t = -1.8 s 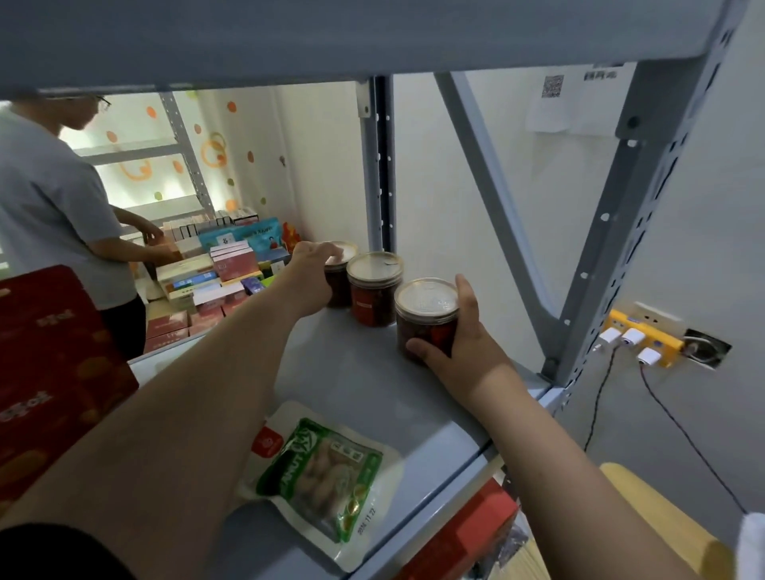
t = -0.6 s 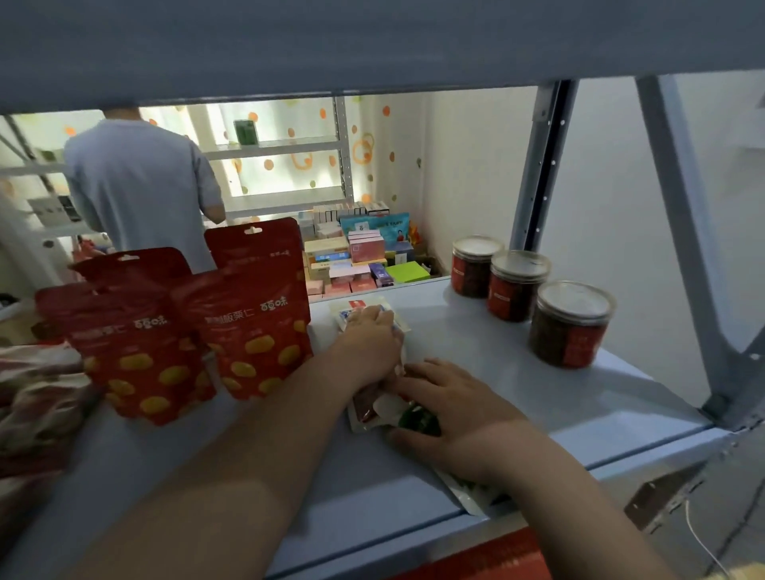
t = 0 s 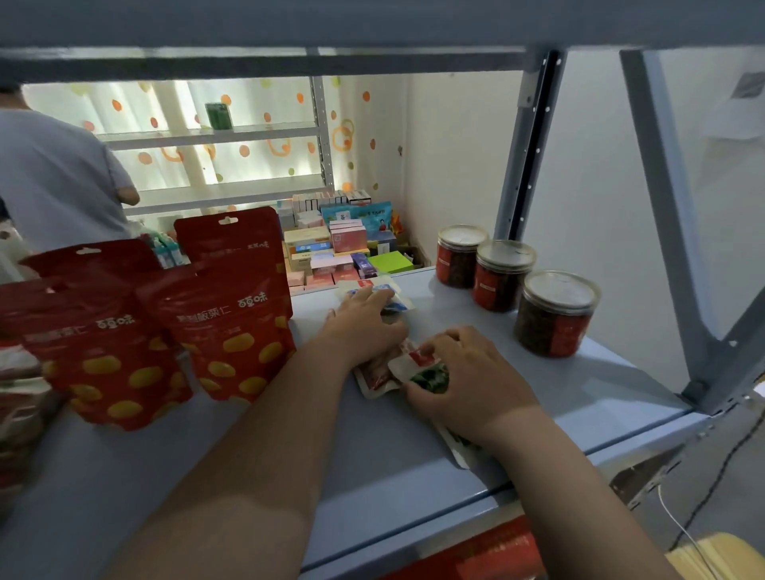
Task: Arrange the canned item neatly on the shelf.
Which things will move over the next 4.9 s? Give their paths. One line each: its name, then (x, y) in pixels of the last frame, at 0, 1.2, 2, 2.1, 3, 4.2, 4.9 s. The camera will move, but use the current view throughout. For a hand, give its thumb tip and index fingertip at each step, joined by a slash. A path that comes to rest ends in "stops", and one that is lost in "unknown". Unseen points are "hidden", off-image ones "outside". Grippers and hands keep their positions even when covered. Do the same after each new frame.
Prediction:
red-labelled can: (503, 275) (503, 275) (503, 275) (503, 275) (503, 275) (531, 294) (532, 294)
red-labelled can: (556, 313) (556, 313) (556, 313) (556, 313) (556, 313) (578, 337) (582, 339)
green and white snack packet: (440, 397) (423, 414) (427, 420) (427, 420) (442, 426) stops
red and white snack packet: (379, 359) (395, 334) (396, 346) (398, 342) hidden hidden hidden
left hand: (400, 326)/(392, 290) (402, 323)/(393, 296) (404, 333)/(422, 325) (405, 328)/(418, 305) (476, 301)/(484, 275) (535, 299)/(542, 272) (538, 291)/(547, 265)
right hand: (404, 381)/(419, 354) (381, 392)/(397, 350) (400, 427)/(411, 371) (403, 423)/(412, 368) (512, 394)/(522, 362) (556, 359)/(603, 311) (558, 364)/(609, 314)

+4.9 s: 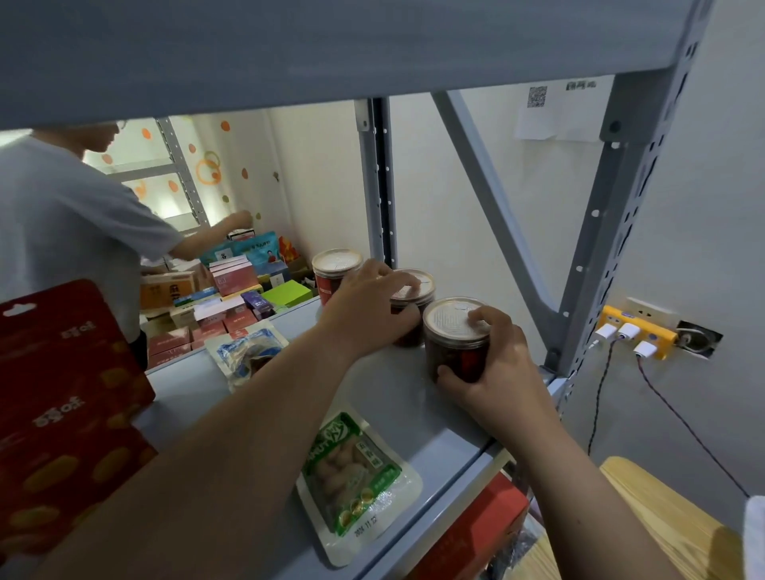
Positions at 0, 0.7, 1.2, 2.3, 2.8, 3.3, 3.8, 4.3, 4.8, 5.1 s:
red-labelled can: (336, 274) (371, 279) (372, 279) (360, 283) stops
red-labelled can: (457, 341) (459, 337) (462, 337) (464, 339) (457, 370) stops
green and white snack packet: (349, 478) (349, 478) (349, 478) (349, 478) (349, 478) (357, 462) (372, 433) (367, 417) (368, 416) (362, 426)
red and white snack packet: hidden hidden hidden hidden (285, 391) (296, 390) (309, 369) (305, 361) (314, 362) (320, 364)
blue and white snack packet: (249, 354) (249, 354) (249, 354) (249, 354) (249, 354) (274, 336) (291, 321) (279, 316) (284, 320) (284, 320)
left hand: (411, 305)/(415, 277) (369, 260)/(364, 252) (365, 262)/(362, 253) (354, 299)/(340, 254) (267, 381)/(274, 359) (291, 368)/(282, 348) (300, 343)/(292, 317) (292, 338)/(282, 330) (296, 348)/(296, 324) (308, 360)/(314, 348)
right hand: (442, 371)/(472, 312) (442, 368)/(474, 307) (445, 368)/(476, 309) (445, 364)/(483, 293) (309, 445)/(322, 373) (289, 464)/(287, 380) (311, 426)/(313, 354) (310, 419)/(305, 354) (328, 428)/(332, 359) (334, 445)/(341, 392)

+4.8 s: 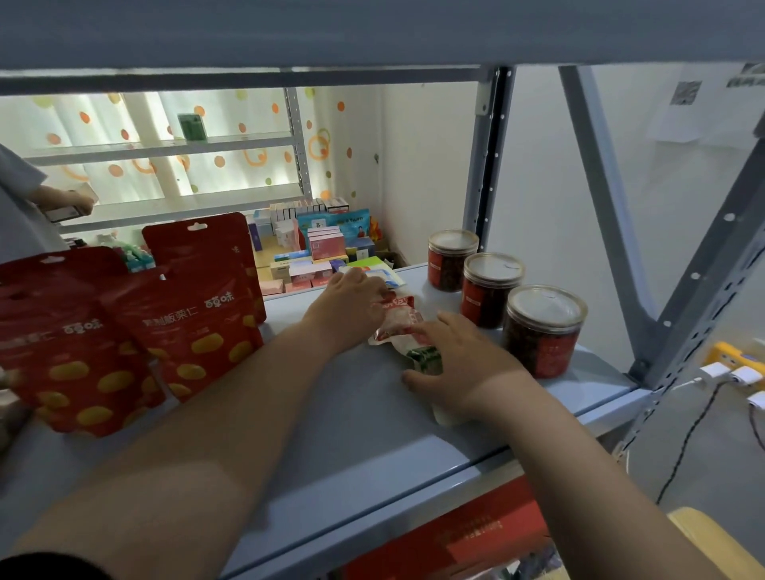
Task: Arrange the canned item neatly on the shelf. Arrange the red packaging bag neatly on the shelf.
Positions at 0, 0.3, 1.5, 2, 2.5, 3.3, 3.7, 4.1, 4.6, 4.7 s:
green and white snack packet: (438, 374) (432, 380) (432, 382) hidden hidden (439, 390) stops
red chestnut pouch: (194, 329) (194, 329) (194, 329) (194, 329) (208, 334) (306, 321) (311, 322) stops
red chestnut pouch: (69, 355) (69, 355) (69, 355) (69, 355) (78, 361) (201, 345) (185, 353) (179, 361) stops
left hand: (383, 303)/(386, 284) (392, 315)/(398, 308) (393, 313)/(399, 304) (336, 349)/(338, 308) (40, 315)/(36, 278) (177, 309)/(179, 277) (154, 319)/(153, 291) (157, 315)/(155, 285) (56, 264)/(45, 225) (60, 278)/(54, 233)
right hand: (403, 372)/(414, 318) (406, 386)/(418, 347) (413, 391)/(413, 346) (364, 375)/(361, 332) (192, 283)/(188, 249) (314, 262)/(304, 252) (319, 259)/(305, 248) (299, 266)/(292, 255) (215, 223)/(215, 207) (215, 228)/(205, 198)

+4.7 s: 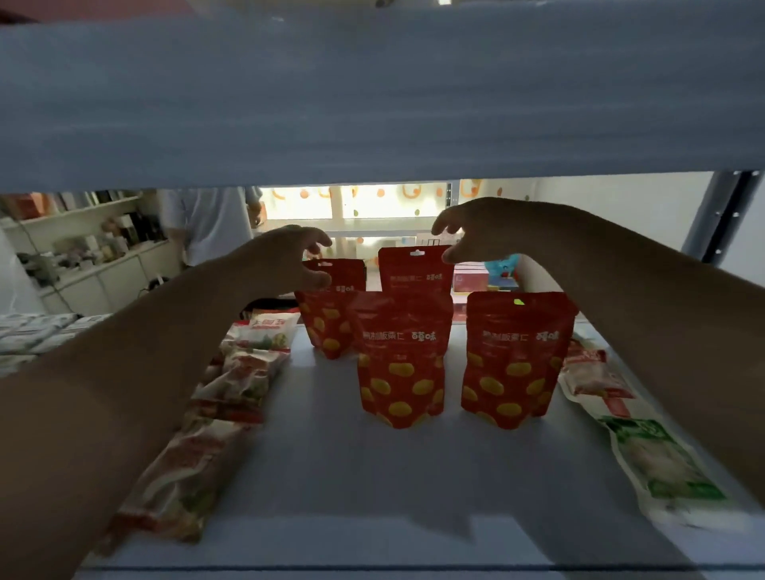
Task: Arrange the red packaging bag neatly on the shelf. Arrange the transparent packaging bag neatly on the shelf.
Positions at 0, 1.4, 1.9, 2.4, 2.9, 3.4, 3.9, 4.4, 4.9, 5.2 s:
red chestnut pouch: (416, 277) (498, 287) (503, 286) (491, 298) stops
red chestnut pouch: (331, 307) (410, 283) (411, 286) (419, 303) stops
left hand: (330, 278)/(330, 245) (392, 277)/(399, 273) (411, 256)/(415, 250) unknown
right hand: (441, 257)/(433, 231) (504, 270)/(502, 272) (502, 255)/(503, 256) (521, 315)/(512, 301) (521, 314)/(513, 303) (492, 338)/(472, 276) (264, 535)/(273, 449) outside/(39, 571) (114, 472)/(156, 411) (162, 408)/(196, 371)

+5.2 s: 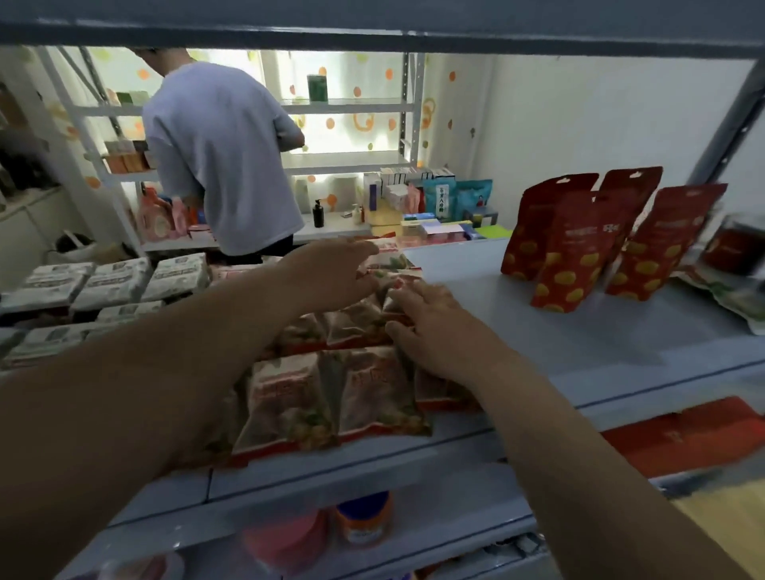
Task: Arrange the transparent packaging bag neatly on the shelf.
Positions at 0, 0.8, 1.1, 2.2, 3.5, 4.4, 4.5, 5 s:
clear bag of dried longan: (385, 256) (409, 258) (424, 250) (419, 255) hidden (440, 247) stops
clear bag of dried longan: (404, 295) (425, 289) (451, 284) (463, 287) (478, 284) (483, 292) (482, 288) (473, 286)
clear bag of dried longan: (442, 383) (458, 371) (504, 364) (513, 369) (517, 339) (510, 342) (506, 337) (526, 348)
left hand: (382, 274)/(382, 252) (398, 253)/(416, 237) (415, 260)/(422, 226) (423, 252)/(427, 240) (481, 278)/(487, 269) (467, 289)/(487, 278) (465, 286)/(484, 270) (355, 273)/(361, 261)
right hand: (388, 322)/(386, 289) (417, 308)/(411, 289) (453, 305)/(445, 287) (465, 311)/(452, 289) (504, 330)/(508, 299) (500, 332)/(503, 304) (494, 335)/(501, 300) (348, 359)/(350, 306)

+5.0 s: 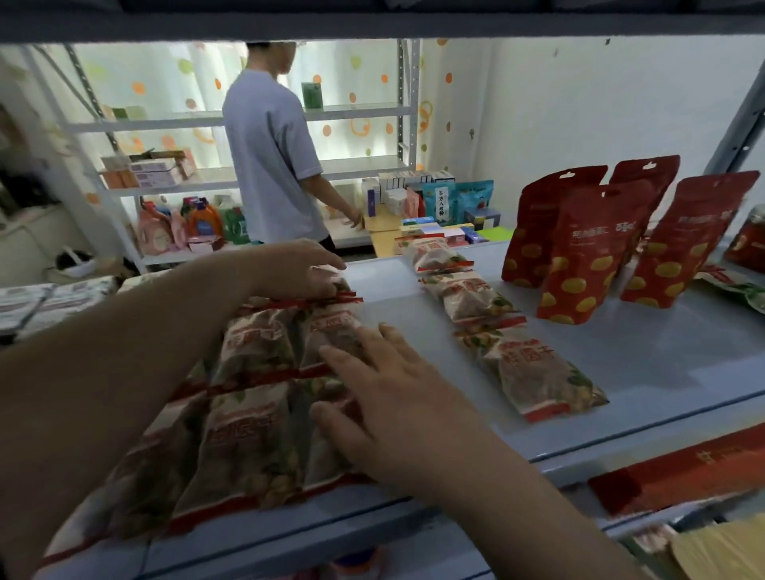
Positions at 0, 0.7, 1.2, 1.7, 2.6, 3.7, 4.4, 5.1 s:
clear bag of dried longan: (329, 285) (365, 276) (361, 274) (361, 271) (354, 262) stops
clear bag of dried longan: (331, 336) (357, 322) (363, 318) (374, 313) (387, 329) (382, 324) (380, 318) (380, 318)
clear bag of dried longan: (332, 437) (368, 407) (382, 415) (389, 415) (388, 405) (392, 393) (417, 392) (417, 392)
clear bag of dried longan: hidden hidden hidden hidden hidden (271, 272) (258, 289) (274, 286)
clear bag of dried longan: (257, 347) (257, 347) (257, 347) (257, 347) (257, 347) (257, 347) (244, 344) (273, 334)
clear bag of dried longan: (243, 448) (243, 448) (243, 448) (243, 448) (243, 448) (243, 448) (249, 455) (305, 449)
left hand: (337, 287)/(345, 273) (369, 281)/(365, 272) (356, 264)/(366, 255) (354, 262)/(370, 249) (393, 322)/(407, 300) (384, 323)/(401, 302) (247, 288)/(269, 271) (286, 281)/(298, 262)
right hand: (314, 399)/(319, 332) (336, 382)/(343, 340) (330, 372)/(345, 317) (341, 362)/(356, 311) (359, 398)/(376, 360) (368, 386)/(374, 331) (207, 423)/(225, 345) (234, 376)/(253, 322)

